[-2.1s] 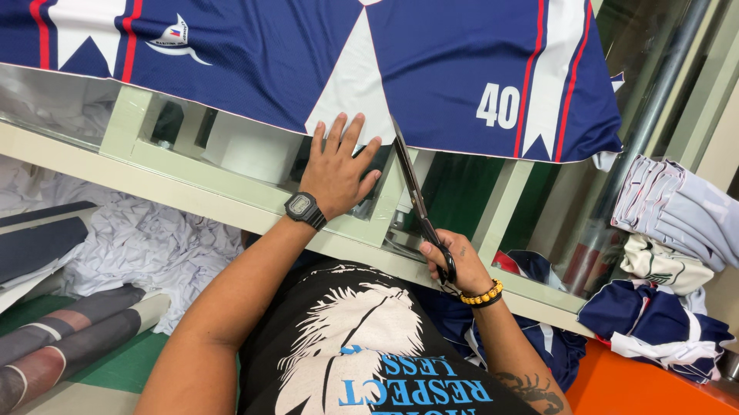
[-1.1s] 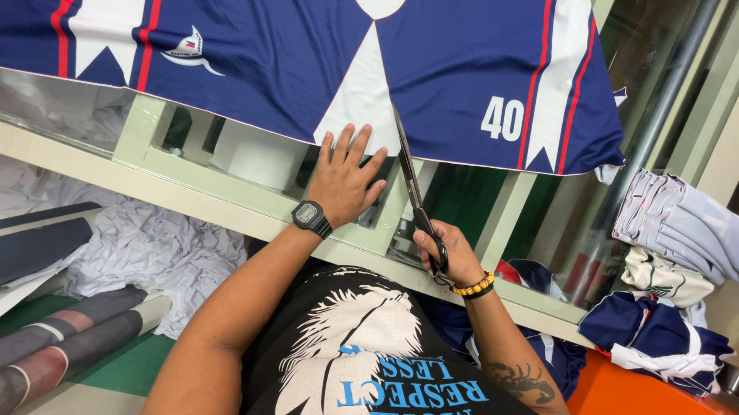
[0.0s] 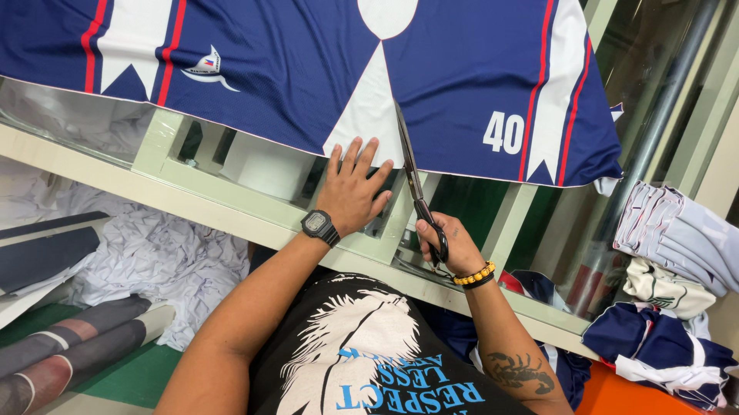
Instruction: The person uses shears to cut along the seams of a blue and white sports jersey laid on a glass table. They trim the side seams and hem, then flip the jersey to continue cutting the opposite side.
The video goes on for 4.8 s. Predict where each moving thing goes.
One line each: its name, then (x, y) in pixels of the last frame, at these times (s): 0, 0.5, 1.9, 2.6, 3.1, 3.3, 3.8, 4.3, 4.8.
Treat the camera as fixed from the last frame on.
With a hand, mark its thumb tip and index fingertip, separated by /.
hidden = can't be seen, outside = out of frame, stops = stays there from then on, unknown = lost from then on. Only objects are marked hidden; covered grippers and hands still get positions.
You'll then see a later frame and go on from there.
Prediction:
black-handled tailor's shears: (418, 197) (414, 170) (409, 142) (407, 137) (406, 138) (406, 132) (405, 119) (405, 123) (404, 245)
right hand: (417, 218)/(421, 234) (417, 195)/(417, 213) (412, 163)/(411, 186) (411, 155)/(409, 180) (406, 157)/(408, 179) (409, 149)/(407, 174) (410, 134)/(406, 160) (413, 146)/(407, 169) (414, 290)/(403, 294)

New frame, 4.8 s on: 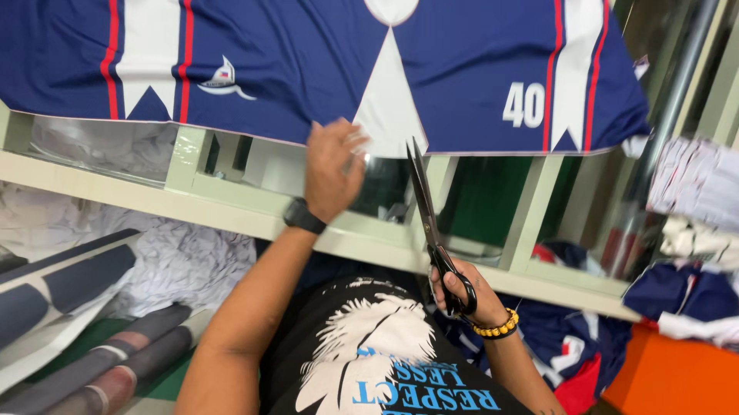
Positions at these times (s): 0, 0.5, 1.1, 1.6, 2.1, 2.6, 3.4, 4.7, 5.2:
black-handled tailor's shears: (430, 231) (390, 238) (391, 213) (392, 213) (390, 212) (388, 234) (337, 235) (341, 223) (341, 223)
blue and white jersey fabric: (344, 55) (330, 55) (327, 65) (333, 57) (339, 48) (342, 29) (342, 39) stops
left hand: (362, 156)/(366, 140) (335, 143)/(335, 134) (335, 142)/(335, 132) (335, 140)/(334, 131) (335, 138)/(333, 130) (345, 154)/(340, 142) (352, 158)/(350, 156) (360, 164)/(357, 164) (362, 165)/(358, 164)
right hand: (445, 274)/(434, 279) (391, 279)/(392, 285) (396, 249)/(399, 259) (398, 244)/(403, 258) (392, 243)/(399, 257) (398, 270)/(393, 278) (323, 272)/(314, 277) (329, 253)/(314, 260) (328, 253)/(313, 260)

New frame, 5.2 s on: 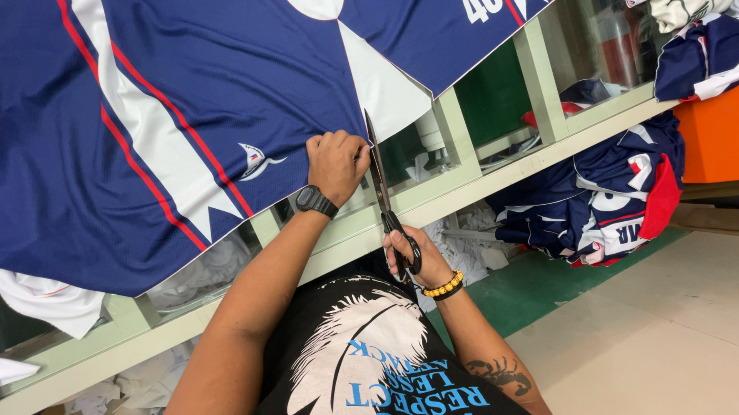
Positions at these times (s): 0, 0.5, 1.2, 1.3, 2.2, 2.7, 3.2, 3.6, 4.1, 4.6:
black-handled tailor's shears: (385, 203) (383, 203) (381, 203) (381, 202) (382, 177) (383, 180) (383, 162) (380, 161) (378, 144) (376, 143)
blue and white jersey fabric: (289, 62) (289, 62) (287, 61) (287, 60) (281, 47) stops
left hand: (367, 147)/(363, 148) (367, 147)/(363, 149) (366, 148)/(362, 148) (367, 147)/(362, 148) (336, 133)/(315, 104) stops
right hand: (394, 232)/(386, 246) (393, 231)/(385, 246) (386, 230)/(383, 246) (384, 230)/(383, 246) (389, 203)/(384, 221) (388, 206)/(386, 223) (391, 190)/(389, 209) (387, 187)/(386, 206) (388, 166)/(385, 188) (381, 166)/(382, 186)

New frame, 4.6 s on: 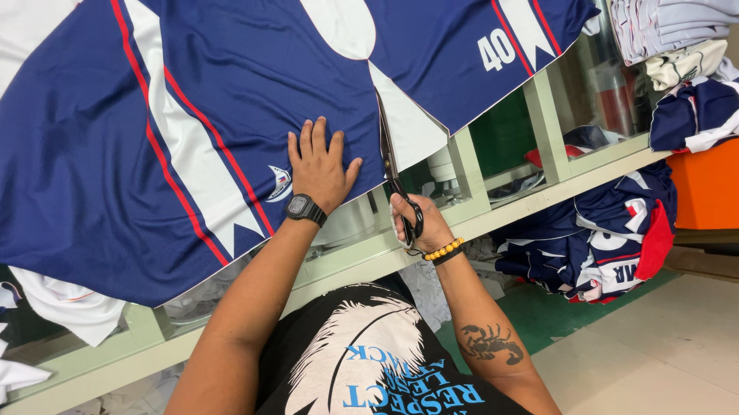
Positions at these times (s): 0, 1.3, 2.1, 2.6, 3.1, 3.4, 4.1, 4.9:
black-handled tailor's shears: (391, 173) (390, 145) (388, 138) (387, 135) (444, 244) (483, 178) (422, 58) (500, 81)
blue and white jersey fabric: (315, 86) (315, 86) (315, 86) (315, 86) (315, 86) (315, 86) (315, 86) (369, 76)
white triangular fabric scrap: (406, 122) (406, 122) (406, 122) (406, 122) (409, 120) (424, 188) hidden hidden
left hand: (359, 161)/(338, 133) (359, 160)/(340, 131) (359, 160)/(340, 132) (359, 160)/(340, 131) (410, 166)/(405, 138) (407, 216)/(412, 210) (292, 326)/(263, 329) (283, 225)/(256, 233)
right hand: (395, 195)/(394, 213) (399, 161)/(394, 186) (396, 152)/(391, 178) (389, 147)/(388, 172) (458, 285)/(439, 285) (474, 221)/(473, 221) (430, 95)/(446, 67) (491, 118)/(513, 95)

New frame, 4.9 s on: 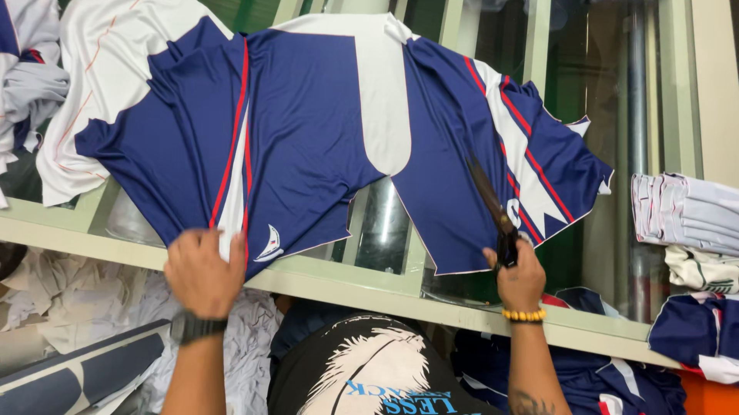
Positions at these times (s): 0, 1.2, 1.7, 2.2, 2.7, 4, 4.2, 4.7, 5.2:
black-handled tailor's shears: (501, 219) (471, 242) (459, 282) (457, 259) (459, 233) (445, 225) (445, 224) (446, 229) (444, 237)
blue and white jersey fabric: (346, 150) (358, 182) (354, 191) stops
left hand: (242, 236)/(220, 232) (347, 297)/(339, 273) (372, 235)/(365, 225) (383, 226)/(371, 216) stops
right hand: (482, 248)/(511, 237) (462, 276)/(490, 259) (485, 314)/(481, 318) (486, 288)/(490, 294) (495, 252)/(492, 258) (482, 239)/(484, 244) (481, 239)/(484, 244) (479, 245)/(482, 250) (470, 256)/(480, 263)

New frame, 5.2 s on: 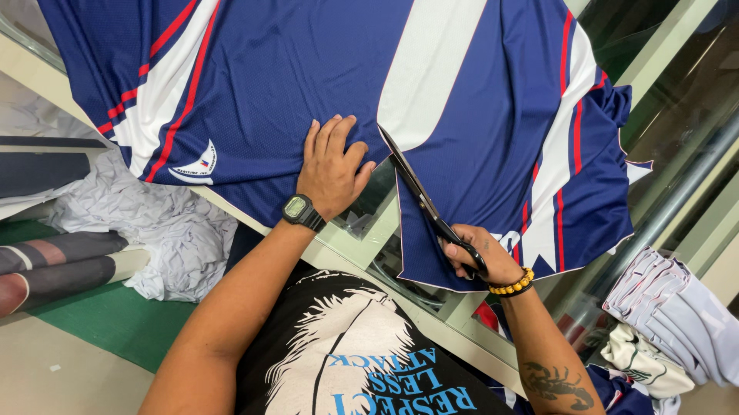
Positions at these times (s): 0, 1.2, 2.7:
black-handled tailor's shears: (428, 210) (407, 218) (391, 210)
left hand: (371, 165)/(361, 150) outside (363, 162)/(345, 126)
right hand: (444, 246)/(450, 253) (410, 259)/(416, 269) (385, 241)/(387, 256)

